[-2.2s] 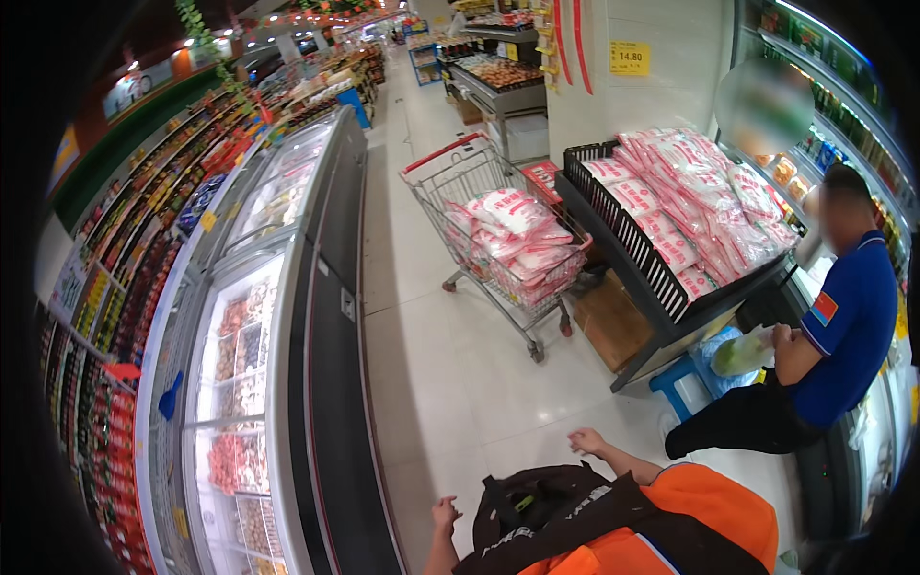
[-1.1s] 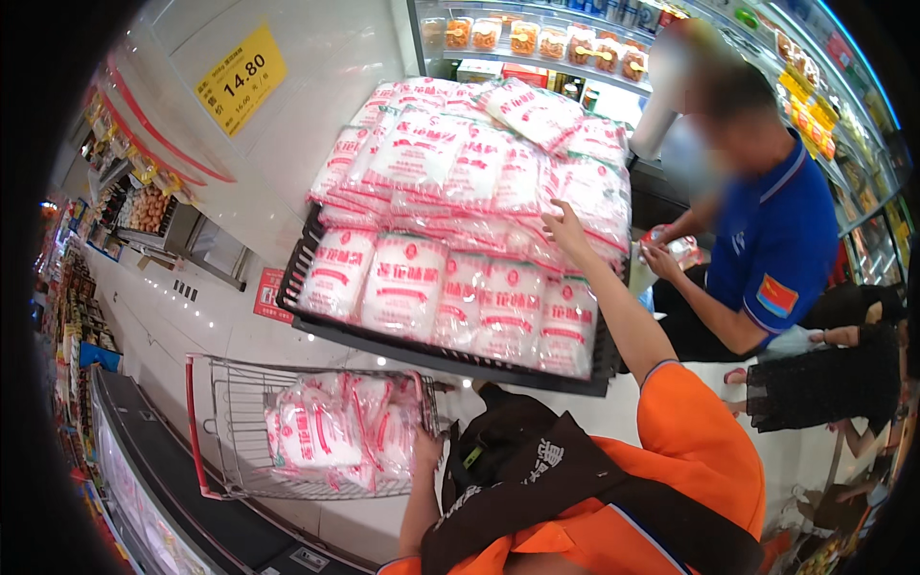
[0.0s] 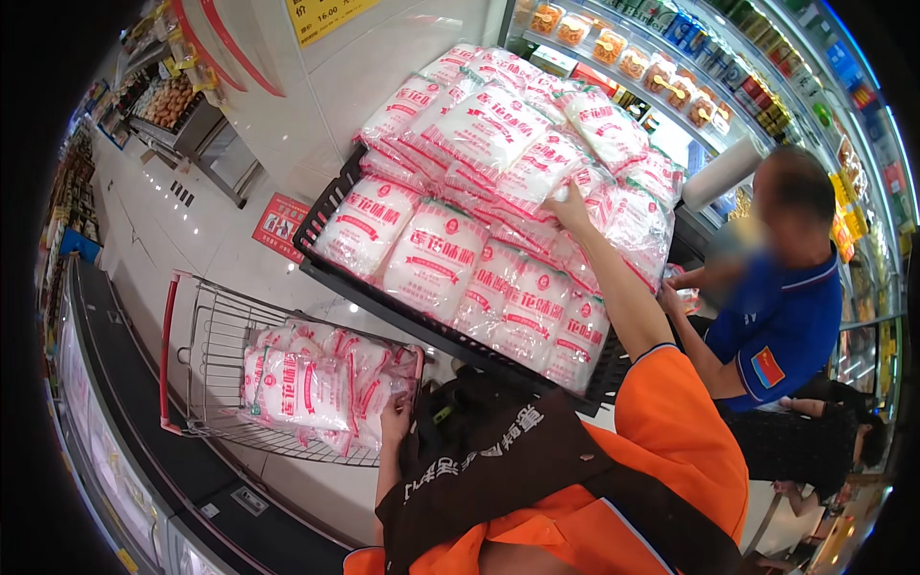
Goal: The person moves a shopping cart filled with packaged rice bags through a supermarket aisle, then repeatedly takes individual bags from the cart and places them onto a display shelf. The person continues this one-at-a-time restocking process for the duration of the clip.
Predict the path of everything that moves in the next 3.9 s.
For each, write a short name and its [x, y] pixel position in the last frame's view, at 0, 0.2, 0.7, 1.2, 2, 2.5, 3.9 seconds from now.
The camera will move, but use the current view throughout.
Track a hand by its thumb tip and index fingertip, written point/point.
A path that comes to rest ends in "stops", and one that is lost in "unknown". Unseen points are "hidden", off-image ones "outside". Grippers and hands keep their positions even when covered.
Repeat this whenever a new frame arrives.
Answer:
shopping cart with red handle: [299, 377] [297, 379] [292, 389] [282, 389] [293, 377] [285, 383] [284, 383]
white and pink bag: [539, 172] [531, 174] [543, 181] [384, 298] [305, 393] stops
pair of white and pink bags: [489, 129] [489, 129] [489, 129] [489, 129] [489, 129] [479, 140] [484, 218]
left hand: [409, 404]/[405, 396] [407, 404]/[403, 394] [416, 424]/[410, 414] [367, 406]/[368, 397] [368, 435]/[365, 428] [384, 399]/[381, 389] [394, 448]/[390, 439]
right hand: [541, 206]/[573, 181] [520, 213]/[569, 197] [571, 183]/[580, 171] [423, 219]/[411, 211] [485, 177]/[512, 174] [484, 164]/[498, 183] [504, 243]/[517, 232]

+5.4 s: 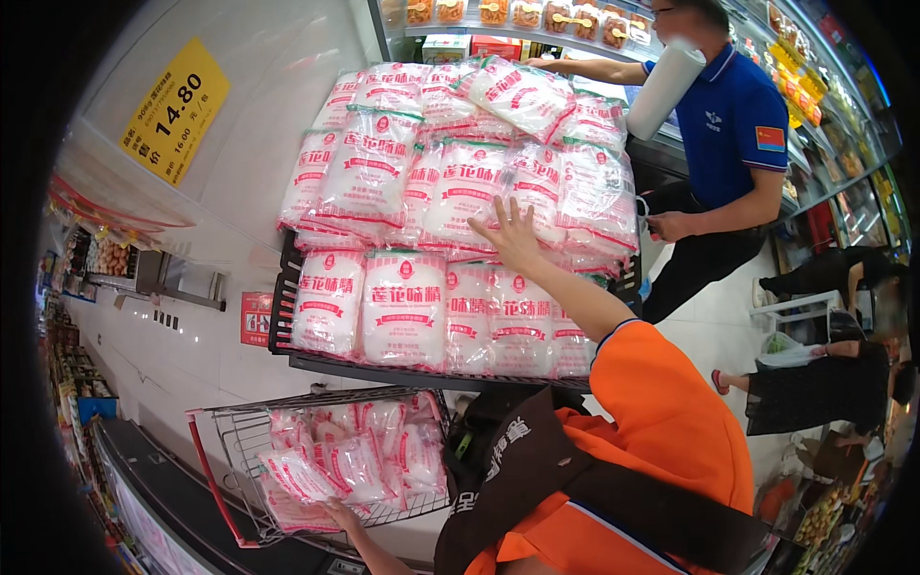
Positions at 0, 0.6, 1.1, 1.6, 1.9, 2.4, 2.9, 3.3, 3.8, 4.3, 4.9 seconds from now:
white and pink bag: [302, 477] [305, 474] [296, 481] [275, 516] hidden hidden hidden hidden hidden hidden hidden
pair of white and pink bags: [469, 191] [473, 205] [322, 389] [270, 449] [282, 461] stops
white and pink bags with green edge and barcode: [595, 194] [595, 194] [595, 194] [595, 194] [592, 195] [588, 197] [590, 187] [586, 188] [581, 192] [527, 303] [344, 479]
left hand: [328, 495]/[316, 499] [350, 483]/[325, 495] [356, 478]/[332, 489] [403, 502]/[386, 511] [386, 488]/[370, 488] [425, 425]/[417, 413] [425, 447]/[415, 435] [429, 460]/[420, 449] [435, 438]/[426, 427] [476, 358]/[503, 348] [354, 509]/[365, 478]
right hand: [497, 241]/[471, 219] [511, 228]/[498, 202] [297, 416]/[268, 390] [310, 476]/[293, 490] [387, 384]/[358, 371] [558, 266]/[537, 227] [565, 233]/[547, 226] [575, 234]/[559, 208] [576, 226]/[559, 210] [547, 299]/[537, 274] [427, 496]/[410, 510]

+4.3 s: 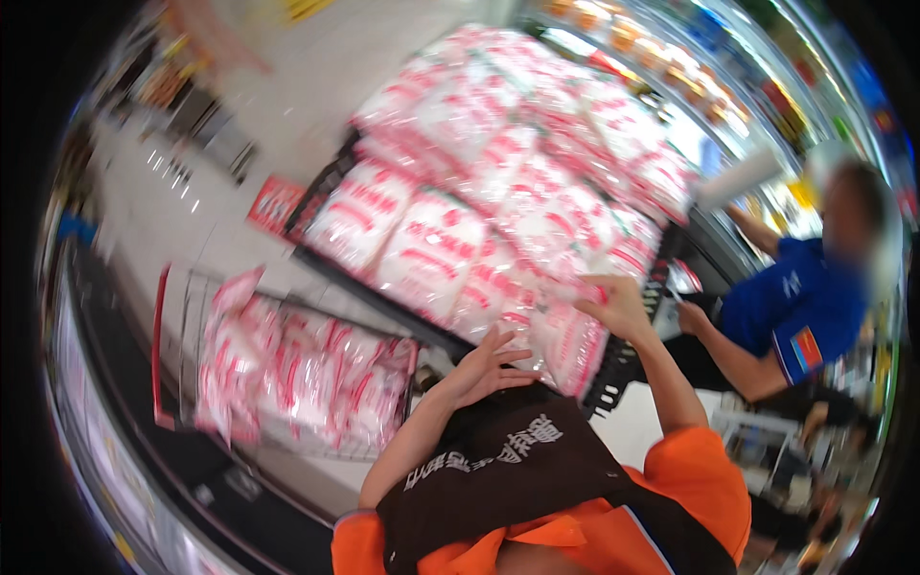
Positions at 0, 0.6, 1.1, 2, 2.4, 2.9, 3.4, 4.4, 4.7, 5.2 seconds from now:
white and pink bags with green edge and barcode: [553, 302] [300, 389] [348, 403] [345, 406] [345, 404] [353, 406] [366, 413] stops
white and pink bags with green edge: hidden hidden [568, 229] [606, 255] [604, 256] [607, 252] [449, 303] [319, 379] stops
white and pink bag: [538, 196] [538, 196] [538, 196] [538, 196] [538, 196] [538, 196] [538, 196] [538, 196] [540, 198] [499, 115]
left hand: [493, 326]/[514, 331] [296, 423]/[319, 397] [363, 412]/[354, 432] [343, 417]/[318, 435] [341, 416]/[319, 433] [336, 446]/[338, 453] [320, 430]/[302, 457] [357, 385]/[328, 365] [357, 386]/[326, 367] [365, 389]/[333, 369]
right hand: [581, 304]/[581, 278] [381, 440]/[358, 447] [483, 275]/[500, 250] [618, 265]/[642, 272] [617, 265]/[631, 279] [621, 246]/[632, 241] [507, 273]/[498, 245] [557, 234]/[575, 232] [543, 196]/[547, 205] [531, 116]/[532, 120]

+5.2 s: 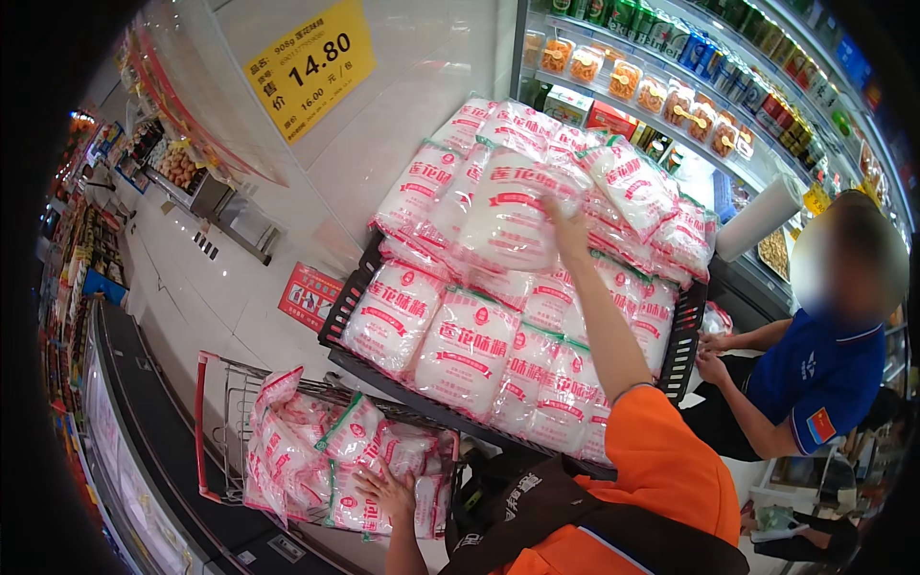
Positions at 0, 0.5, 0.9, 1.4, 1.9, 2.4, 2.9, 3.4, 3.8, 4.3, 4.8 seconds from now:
white and pink bags with green edge: [359, 467] [377, 461] [378, 465] [384, 466] stops
white and pink bag: [513, 213] [495, 233] [507, 330] [309, 522] [311, 492] [315, 510] [313, 511] [312, 513] [305, 506] [314, 508] [318, 510]
white and pink bag: [521, 251] [521, 251] [521, 251] [521, 251] [521, 251] [521, 251] [526, 253] [473, 230] [479, 237] [508, 271] [311, 448]
left hand: [409, 474]/[377, 457] [416, 470]/[385, 455] [417, 465]/[384, 450] [353, 534]/[345, 531] [336, 513]/[321, 514] [324, 514]/[315, 521] unknown
right hand: [545, 204]/[546, 206] [508, 234]/[504, 235] [514, 302]/[514, 284] [318, 505]/[312, 481] [391, 491]/[378, 480] [525, 278]/[539, 277] [519, 243]/[525, 247] [492, 240]/[495, 237] [483, 242]/[478, 247] [522, 260]/[521, 255] [310, 435]/[289, 398]

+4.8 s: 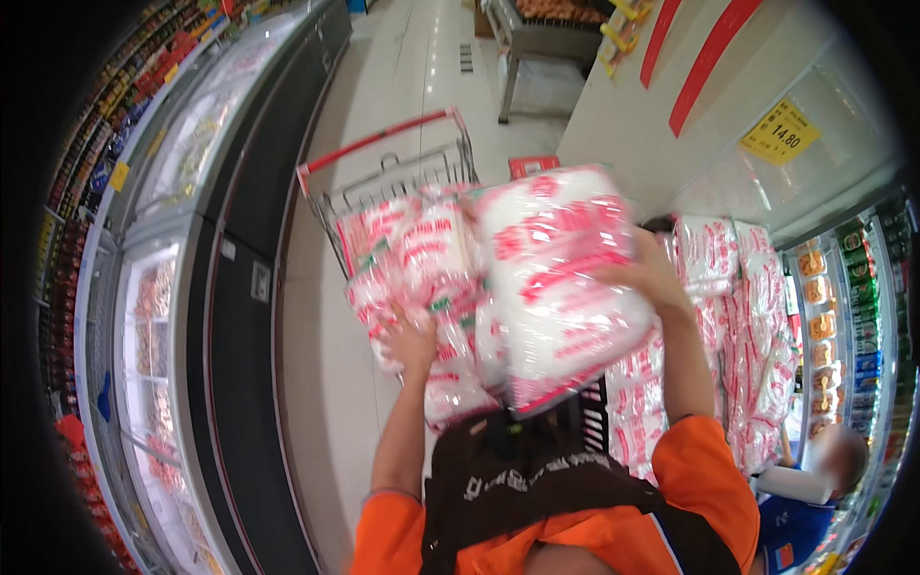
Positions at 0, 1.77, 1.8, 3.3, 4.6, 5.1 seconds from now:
shopping cart with red handle: [417, 259] [429, 250] [429, 251] [341, 231] [353, 189] [367, 187]
white and pink bag: [385, 305] [430, 317] stops
white and pink bag: [561, 280] [464, 200] stops
left hand: [434, 321]/[390, 304] [422, 402]/[428, 412] [421, 403]/[427, 413] [304, 356]/[294, 340] [417, 246]/[427, 255] [233, 167]/[214, 170]
right hand: [593, 276]/[590, 237] [531, 336]/[526, 325] [530, 337]/[526, 326] [408, 282]/[420, 293] [480, 202]/[502, 205] [516, 162]/[487, 171]

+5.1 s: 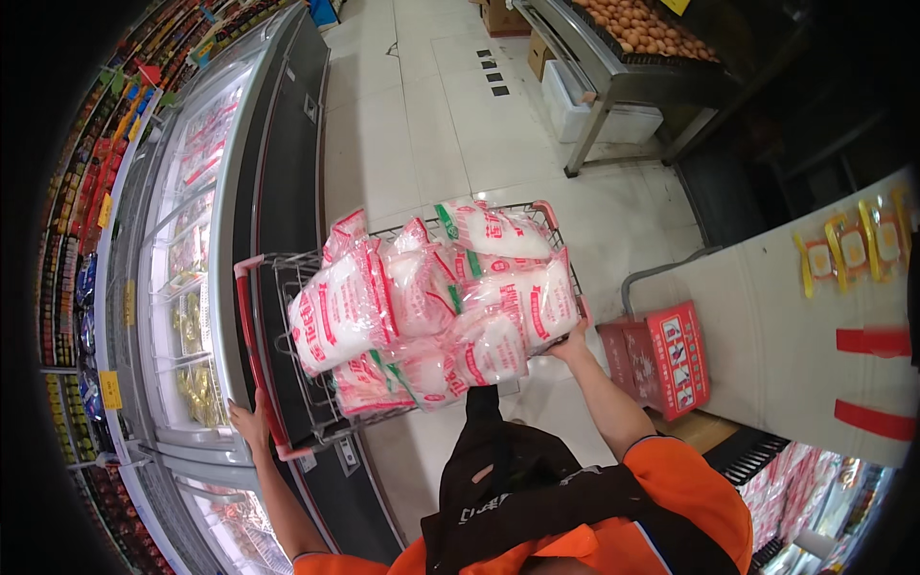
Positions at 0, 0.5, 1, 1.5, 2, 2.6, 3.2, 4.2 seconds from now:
shopping cart with red handle: [410, 328] [407, 272] [384, 188] [423, 115] [433, 68] [431, 27] [423, 5] outside
left hand: [259, 387]/[233, 391] [285, 339]/[280, 350] [276, 246]/[273, 249] [306, 163]/[304, 163] [336, 97]/[334, 98] [352, 53]/[348, 54] [361, 15]/[360, 17] outside
right hand: [588, 313]/[552, 311] [592, 235]/[562, 248] [567, 143]/[543, 153] [564, 99]/[540, 113] [557, 61]/[537, 73] [522, 13]/[509, 25] outside/[500, 10] outside

